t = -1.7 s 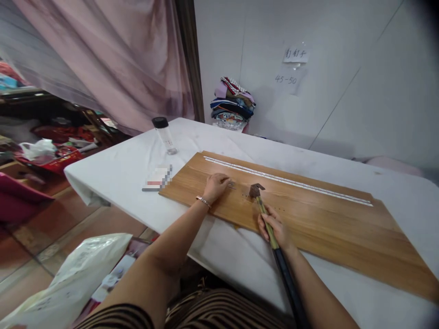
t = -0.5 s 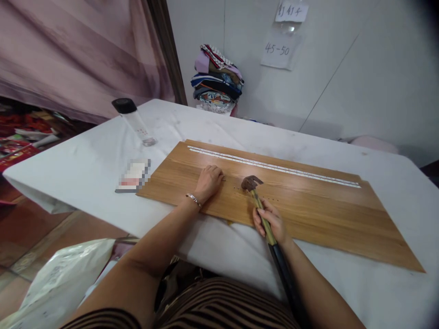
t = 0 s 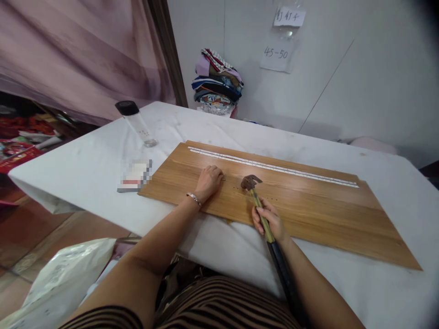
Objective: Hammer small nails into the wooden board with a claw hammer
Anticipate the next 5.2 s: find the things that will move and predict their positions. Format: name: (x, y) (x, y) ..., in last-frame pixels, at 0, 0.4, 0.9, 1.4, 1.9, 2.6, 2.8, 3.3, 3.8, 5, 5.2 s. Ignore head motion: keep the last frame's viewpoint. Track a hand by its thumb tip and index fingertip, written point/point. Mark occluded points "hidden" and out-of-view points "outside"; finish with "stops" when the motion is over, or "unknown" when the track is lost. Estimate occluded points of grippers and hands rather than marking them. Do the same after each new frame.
small metal nail: hidden hidden hidden hidden hidden hidden hidden hidden (218, 168) (211, 176) (212, 178)
left hand: (222, 175)/(222, 178) (222, 175)/(222, 177) (223, 175)/(223, 176) (217, 169)/(217, 174) (217, 176)/(217, 179) (216, 174)/(217, 175) (217, 174)/(217, 175) (219, 174)/(217, 177) (219, 172)/(219, 169) (211, 176)/(209, 176) (210, 179)/(211, 179)

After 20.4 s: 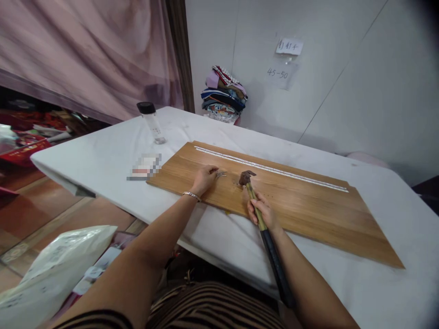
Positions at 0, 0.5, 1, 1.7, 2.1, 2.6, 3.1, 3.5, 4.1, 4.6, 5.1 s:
claw hammer with yellow and black handle: (263, 227) (263, 227) (263, 227) (263, 227) (263, 227) (262, 227) (262, 227) (262, 228) (260, 228) (260, 229) (254, 229)
small metal nail: (217, 170) (216, 170) (216, 170) (217, 171) (218, 172) (218, 171) (218, 172) (218, 172) (236, 168) (236, 173) (235, 172)
left hand: (216, 172)/(219, 169) (217, 172)/(217, 170) (215, 172)/(217, 168) (218, 173)/(217, 173) (218, 173)/(218, 173) (217, 172)/(218, 172) (217, 172)/(218, 172) (219, 172)/(219, 174) (235, 168)/(235, 171) stops

